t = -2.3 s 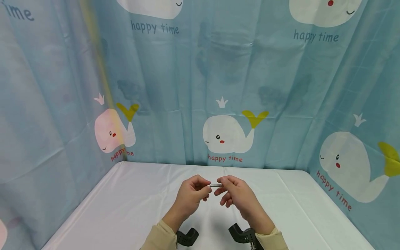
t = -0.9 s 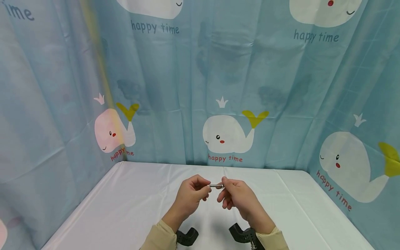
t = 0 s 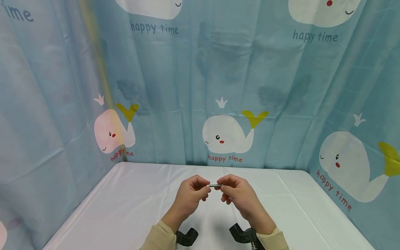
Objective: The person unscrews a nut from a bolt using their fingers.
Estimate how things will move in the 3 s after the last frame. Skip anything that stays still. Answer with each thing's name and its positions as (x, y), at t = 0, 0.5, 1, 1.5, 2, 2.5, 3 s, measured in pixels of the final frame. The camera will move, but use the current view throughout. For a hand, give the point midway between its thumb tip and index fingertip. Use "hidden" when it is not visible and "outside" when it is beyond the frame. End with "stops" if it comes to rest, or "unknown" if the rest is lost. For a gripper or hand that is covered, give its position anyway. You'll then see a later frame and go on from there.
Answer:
silver metal bolt: (214, 185) (214, 186) (213, 185) (209, 186) (204, 199) (204, 204) (205, 204)
small metal nut: (223, 185) (223, 185) (223, 185) (232, 183) (234, 197) (233, 202) (233, 201)
left hand: (207, 187) (206, 188) (206, 187) (202, 190) (198, 202) (197, 206) (197, 206)
right hand: (215, 186) (215, 186) (216, 186) (227, 183) (229, 197) (230, 203) (228, 203)

